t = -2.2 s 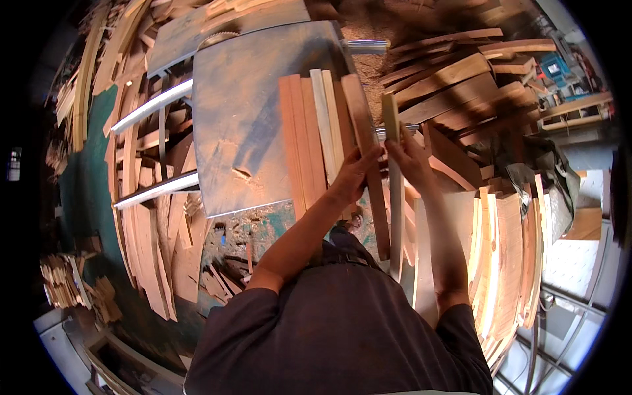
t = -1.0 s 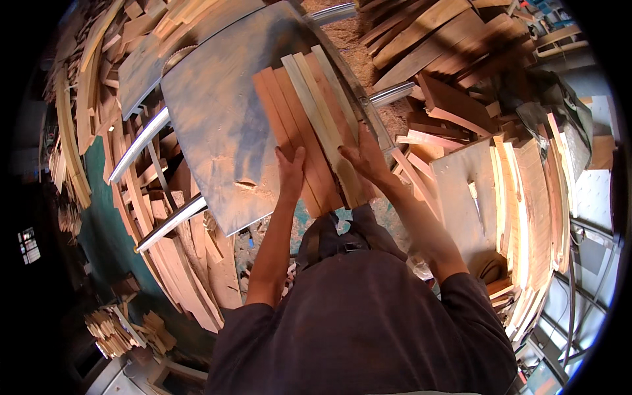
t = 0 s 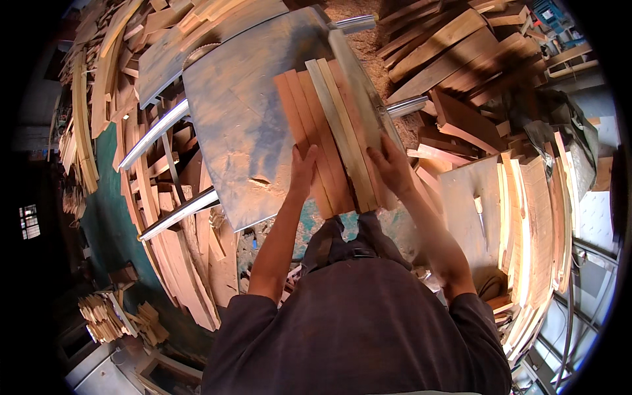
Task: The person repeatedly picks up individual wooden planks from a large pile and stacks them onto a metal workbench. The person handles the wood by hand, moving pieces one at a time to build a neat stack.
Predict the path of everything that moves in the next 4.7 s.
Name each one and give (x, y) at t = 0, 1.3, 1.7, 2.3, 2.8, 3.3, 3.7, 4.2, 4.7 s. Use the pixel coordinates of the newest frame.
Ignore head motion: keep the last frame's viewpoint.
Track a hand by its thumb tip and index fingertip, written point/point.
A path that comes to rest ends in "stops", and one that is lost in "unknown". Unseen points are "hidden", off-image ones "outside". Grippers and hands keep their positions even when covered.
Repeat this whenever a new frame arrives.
pair of reddish wood strips: hidden (552, 210) (551, 207) (552, 206) (554, 207) (532, 169) (395, 130) (375, 146) (348, 141)
left hand: (314, 146)/(303, 139) (299, 141)/(292, 128) (302, 143)/(291, 128) (302, 141)/(292, 124) (307, 137)/(292, 124) (376, 134)/(366, 120) (393, 119)/(408, 123) (370, 122)/(377, 127) (313, 126)/(296, 120)
right hand: (370, 152)/(373, 135) (550, 220)/(561, 213) (547, 223)/(559, 211) (547, 218)/(557, 213) (549, 219)/(558, 211) (526, 192)/(536, 174) (413, 173)/(414, 149) (389, 181)/(395, 156) (362, 170)/(373, 147)

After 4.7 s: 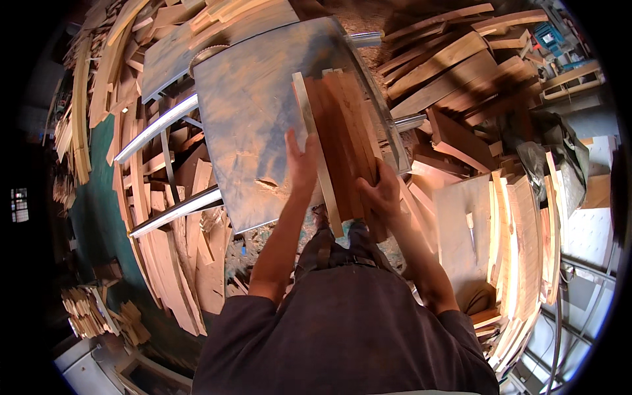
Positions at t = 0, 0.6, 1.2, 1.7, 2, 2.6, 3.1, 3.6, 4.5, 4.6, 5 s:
pair of reddish wood strips: (348, 153) (332, 144) stops
reddish and white strip pair: (567, 207) (567, 207) (567, 207) (559, 202) (558, 198) (567, 187) (583, 154) (437, 98) (386, 123) (385, 126) (380, 142)
left hand: (315, 136)/(297, 130) (324, 151)/(321, 146) (316, 149)/(304, 140) (308, 148)/(295, 143) (302, 150)/(287, 146) (311, 156)/(297, 146) (321, 149)/(302, 146) (452, 181)/(442, 147) (407, 160)/(403, 152) (405, 160)/(400, 153) (330, 142)/(306, 134)
right hand: (360, 182)/(371, 161) (333, 171)/(336, 164) (535, 204)/(541, 201) (553, 205)/(563, 199) (548, 191)/(559, 181) (561, 188)/(571, 180) (581, 151)/(589, 134) (437, 117)/(431, 105) (393, 195)/(410, 166) (387, 195)/(407, 167) (383, 182)/(395, 163)

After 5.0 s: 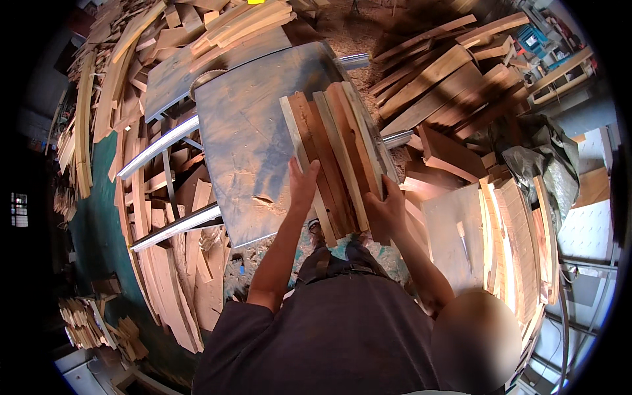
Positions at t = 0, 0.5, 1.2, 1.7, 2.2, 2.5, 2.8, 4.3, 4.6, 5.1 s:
reddish and white strip pair: (365, 158) (350, 155) (356, 161) (348, 161) stops
short pale plank: (548, 227) (548, 227) (548, 227) (549, 236) (539, 236) (534, 250) (528, 260) (525, 262) (525, 262) (522, 258)
reddish wood strip: (535, 247) (535, 247) (535, 247) (535, 247) (535, 247) (535, 247) (535, 247) (361, 158) stops
left hand: (319, 161)/(298, 154) (323, 164)/(307, 151) (319, 159)/(303, 148) (318, 158)/(296, 144) (322, 159)/(299, 146) (311, 158)/(288, 148) (309, 158)/(289, 149) (323, 165)/(314, 154) (318, 158)/(311, 151) (321, 154)/(291, 148)
right hand: (370, 196)/(382, 177) (345, 198)/(357, 177) (347, 188)/(359, 170) (542, 225)/(552, 223) (532, 237)/(546, 233) (528, 269)/(544, 257) (529, 270)/(541, 262) (351, 165)/(350, 157) (408, 179)/(410, 173) (527, 268)/(543, 267)

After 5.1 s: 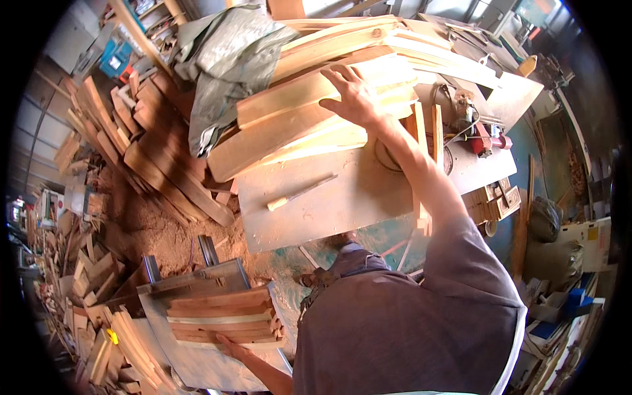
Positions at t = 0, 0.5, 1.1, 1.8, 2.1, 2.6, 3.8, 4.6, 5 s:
short pale plank: (326, 89) (342, 89) (443, 128) (442, 130) (470, 150) (475, 163) (429, 144) stops
wide curved plank with saw marks: (301, 126) (301, 126) (301, 126) (301, 126) (301, 126) (301, 126) (308, 115) (280, 187) (301, 216)
left hand: (217, 334)/(220, 342) (216, 325)/(217, 343) (217, 320)/(216, 336) (216, 325)/(217, 338) (216, 317)/(216, 331) (214, 312)/(214, 324) (217, 331)/(218, 336) stops
right hand: (325, 101)/(323, 72) (362, 99)/(361, 65) (458, 135)/(441, 133) (448, 131)/(445, 127) (464, 161)/(475, 157) (470, 173)/(478, 172) (321, 126)/(303, 92) (313, 202)/(290, 161) (305, 231)/(289, 207)

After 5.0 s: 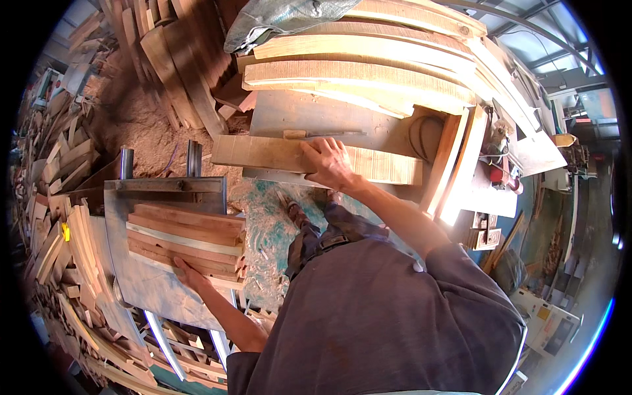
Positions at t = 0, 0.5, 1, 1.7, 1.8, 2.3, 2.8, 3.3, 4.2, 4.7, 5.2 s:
thick curved pale plank: (365, 48) (361, 48) (326, 139) (316, 140) stops
pair of yellowish planks: (360, 76) (360, 76) (360, 76) (336, 96) (337, 106) (334, 115) (328, 115) (316, 116) (293, 183) (402, 129) (430, 138)
left hand: (177, 254)/(173, 260) (178, 255)/(176, 260) (179, 257)/(179, 269) (179, 257)/(178, 264) (178, 257)/(177, 264) (179, 258)/(178, 261) (180, 259)/(180, 271) (178, 258)/(179, 268) (180, 256)/(178, 257) (177, 258)/(180, 265) (175, 260)/(176, 263)
right hand: (309, 175)/(304, 144) (364, 84)/(371, 55) (337, 155)/(337, 129) (362, 112)/(366, 88) (361, 121)/(365, 102) (355, 136)/(357, 110) (351, 140)/(353, 101) (345, 145)/(351, 102) (303, 196)/(304, 156) (416, 153)/(426, 116) (430, 153)/(432, 121)

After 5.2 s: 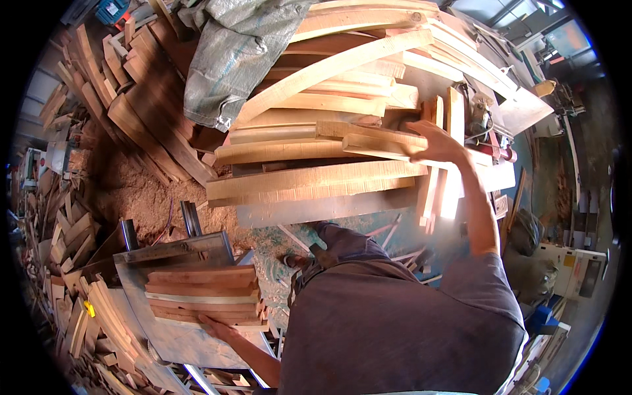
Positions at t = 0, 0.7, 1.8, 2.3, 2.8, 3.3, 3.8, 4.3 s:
pair of yellowish planks: (410, 144) (418, 155) stops
long arched pale plank: (331, 65) (327, 91) (349, 170) stops
yellowish wood strip: hidden hidden (320, 98) (320, 98) (334, 91) (312, 103) (196, 264) (196, 282)
right hand: (414, 157)/(409, 123) (348, 94)/(333, 73) (359, 121)/(360, 99) (341, 107)/(340, 95) (341, 109)/(341, 94) (379, 95)/(371, 80) (242, 258)/(236, 241) (213, 283)/(202, 270)

